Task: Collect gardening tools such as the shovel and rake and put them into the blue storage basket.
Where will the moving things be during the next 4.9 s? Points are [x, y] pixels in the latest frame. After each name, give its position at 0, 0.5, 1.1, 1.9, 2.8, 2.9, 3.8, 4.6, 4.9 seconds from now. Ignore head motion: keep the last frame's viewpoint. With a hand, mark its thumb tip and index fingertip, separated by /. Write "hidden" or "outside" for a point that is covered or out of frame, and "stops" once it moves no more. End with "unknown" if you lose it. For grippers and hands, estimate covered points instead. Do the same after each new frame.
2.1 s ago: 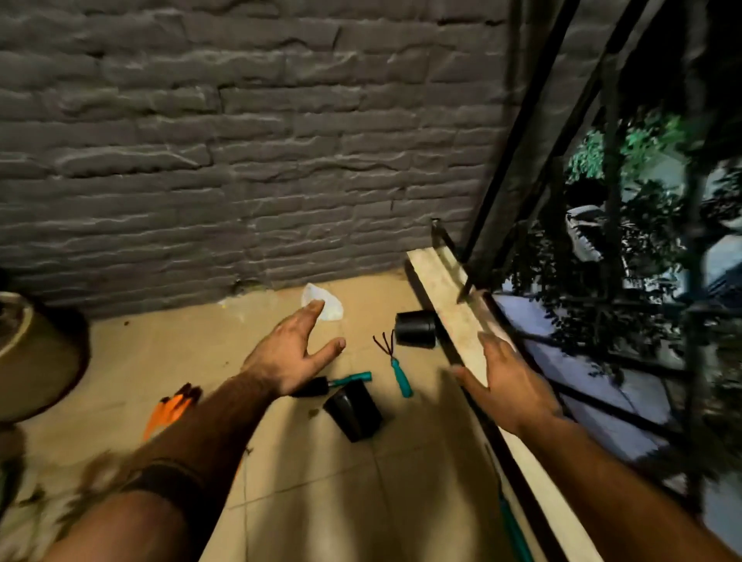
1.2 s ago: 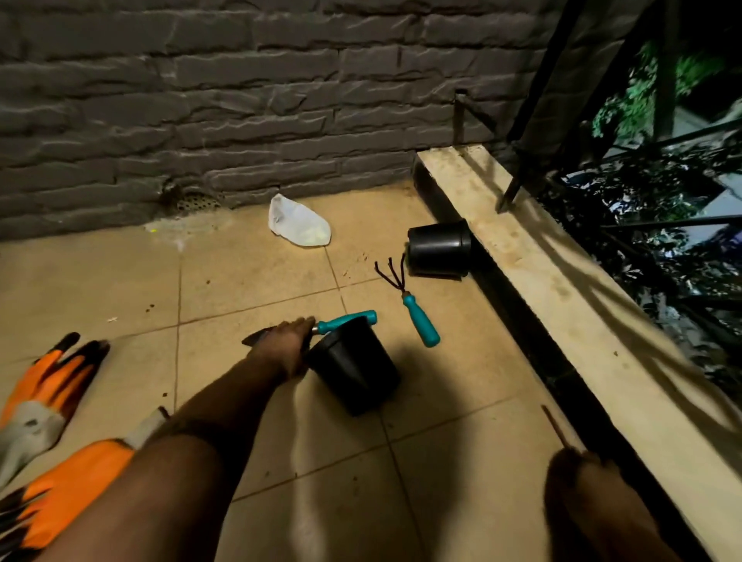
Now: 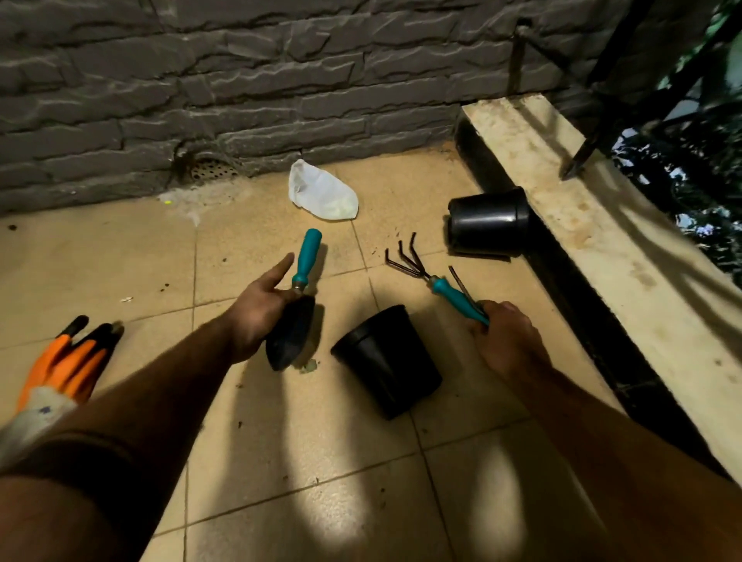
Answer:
teal-handled three-prong hand rake: [436, 282] [471, 269] hidden hidden hidden hidden hidden hidden hidden
teal-handled thin weeder: [473, 305] [565, 318] hidden hidden hidden hidden hidden hidden hidden
left hand: [298, 289]/[305, 263] [283, 308]/[337, 272] unknown
right hand: [473, 318]/[481, 302] [532, 338]/[535, 314] unknown

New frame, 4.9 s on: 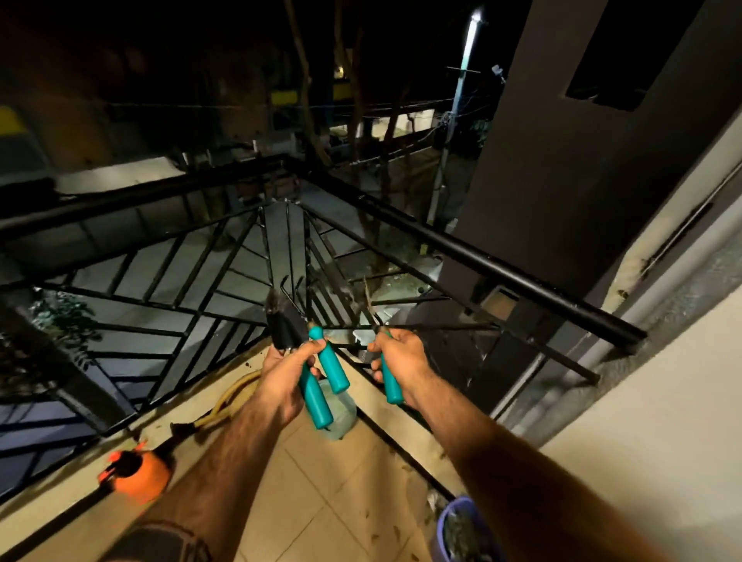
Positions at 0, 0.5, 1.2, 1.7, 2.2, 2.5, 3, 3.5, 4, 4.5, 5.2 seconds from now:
teal-handled garden trowel: [298, 360] [298, 334] [276, 375] [296, 421] [295, 427] [296, 426] [300, 430] [302, 430] [309, 426] [312, 427] [324, 412]
teal-handled three-prong hand rake: [317, 334] [312, 314] [286, 362] [303, 409] [301, 413] [302, 412] [305, 414] [306, 414] [329, 407] [329, 416] [329, 417]
teal-handled thin weeder: [384, 342] [378, 316] [345, 356] [337, 397] [331, 404] [329, 406] [327, 414] [325, 422] stops
left hand: [324, 346]/[308, 334] [318, 322]/[299, 312] [294, 369]/[280, 364] [307, 415]/[300, 410] [305, 420]/[298, 415] [307, 418]/[298, 413] [309, 420]/[301, 415] [311, 420]/[304, 416] [311, 414]/[310, 414] [310, 420]/[311, 418] [316, 417]/[312, 413]
right hand: [377, 341]/[375, 339] [369, 323]/[372, 314] [341, 358]/[341, 364] [336, 402]/[338, 400] [331, 404]/[337, 405] [327, 408]/[333, 408] [333, 415]/[330, 408] [315, 406]/[312, 409] [335, 416]/[330, 404] [335, 424]/[335, 416] [328, 414]/[326, 405]

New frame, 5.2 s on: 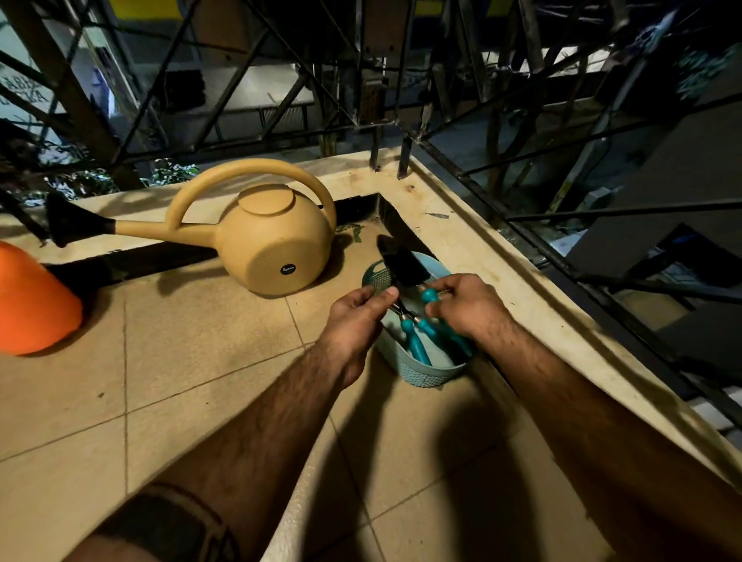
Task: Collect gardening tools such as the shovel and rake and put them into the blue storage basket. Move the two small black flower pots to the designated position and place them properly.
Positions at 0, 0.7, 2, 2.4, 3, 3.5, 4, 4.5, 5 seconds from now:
teal-handled garden trowel: [422, 290] [409, 311] [415, 283] [415, 283] [415, 283] hidden hidden hidden hidden
left hand: [395, 294]/[387, 290] [362, 303]/[356, 294] outside unknown
right hand: [427, 306]/[426, 285] [413, 334]/[414, 319] outside unknown

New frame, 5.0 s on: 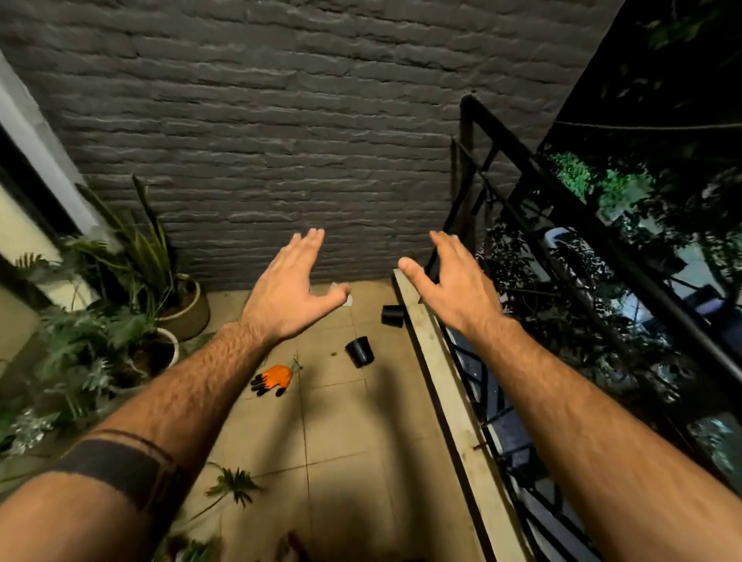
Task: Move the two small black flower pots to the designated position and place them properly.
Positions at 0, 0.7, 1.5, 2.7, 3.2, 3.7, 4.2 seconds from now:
small black flower pot: [359, 352] [359, 352] [359, 352] [358, 327] [375, 255] [423, 157] [562, 179]
small black flower pot: [393, 315] [393, 315] [393, 315] [394, 312] [420, 251] [485, 181] [646, 229]
left hand: [346, 284]/[317, 227] [398, 226]/[371, 196] [391, 292]/[373, 273] [362, 329]/[361, 328] [379, 261]/[379, 257] [434, 164]/[439, 156] [567, 187]/[586, 181]
right hand: [406, 258]/[437, 229] [428, 201]/[445, 185] [426, 277]/[434, 266] [394, 313]/[399, 308] [416, 261]/[414, 247] [487, 186]/[485, 162] [630, 228]/[640, 205]

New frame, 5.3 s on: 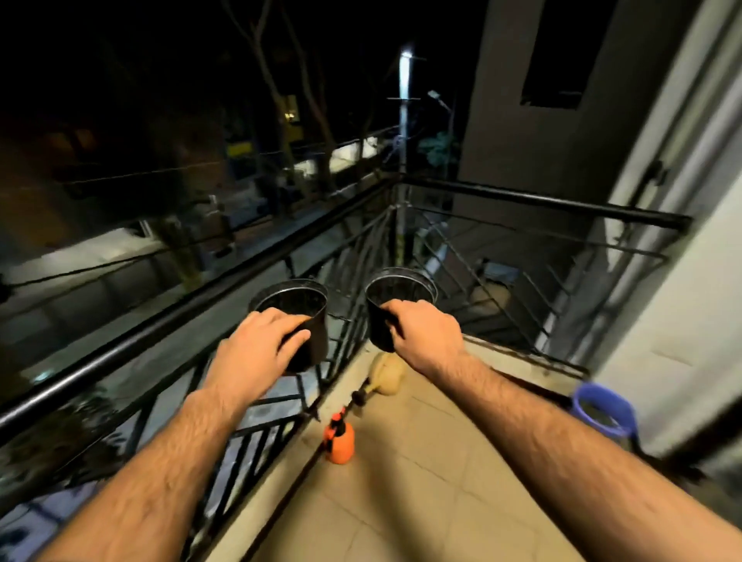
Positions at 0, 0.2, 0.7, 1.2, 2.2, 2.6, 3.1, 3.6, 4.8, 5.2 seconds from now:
small black flower pot: [292, 321] [349, 331] [432, 335] [502, 316] [524, 280] [518, 293] [495, 304] [463, 316] [394, 428] [387, 440]
small black flower pot: [398, 306] [452, 340] [577, 376] [608, 318] [567, 259] [554, 262] [523, 257] [479, 279] [410, 395] [405, 404]
left hand: [311, 334]/[313, 319] [360, 346]/[364, 333] [446, 354]/[447, 342] [528, 325]/[517, 316] [550, 283]/[535, 278] [544, 296]/[526, 294] [519, 304]/[506, 302] [482, 319]/[472, 312] [405, 430]/[402, 430] [396, 441]/[390, 438]
right hand: [394, 326]/[385, 310] [445, 365]/[436, 341] [564, 403]/[553, 367] [600, 335]/[587, 316] [572, 269]/[555, 262] [557, 274]/[541, 271] [532, 270]/[516, 267] [490, 288]/[476, 289] [418, 404]/[406, 401] [413, 411]/[401, 408]

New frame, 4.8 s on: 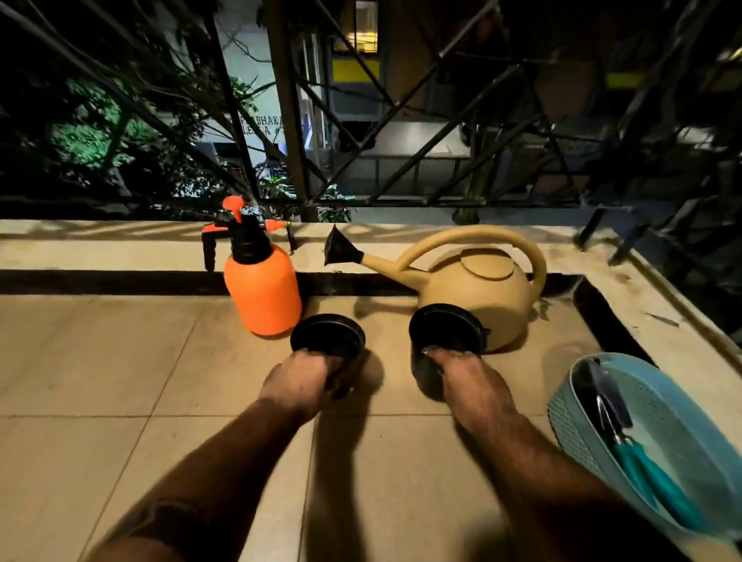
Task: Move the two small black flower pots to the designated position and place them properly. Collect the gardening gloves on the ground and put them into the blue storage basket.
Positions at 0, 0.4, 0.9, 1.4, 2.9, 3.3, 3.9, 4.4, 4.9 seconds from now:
small black flower pot: [328, 351] [305, 359] [284, 359] [282, 354] [282, 354] [282, 354] hidden hidden hidden
small black flower pot: [445, 346] [410, 346] [385, 358] [373, 344] [373, 344] [373, 344] hidden hidden hidden
left hand: [339, 378]/[340, 375] [310, 378]/[319, 365] [287, 381]/[294, 359] [294, 370]/[281, 297] unknown
right hand: [440, 381]/[425, 350] [412, 379]/[394, 344] [393, 399]/[380, 362] [349, 358]/[387, 310] unknown

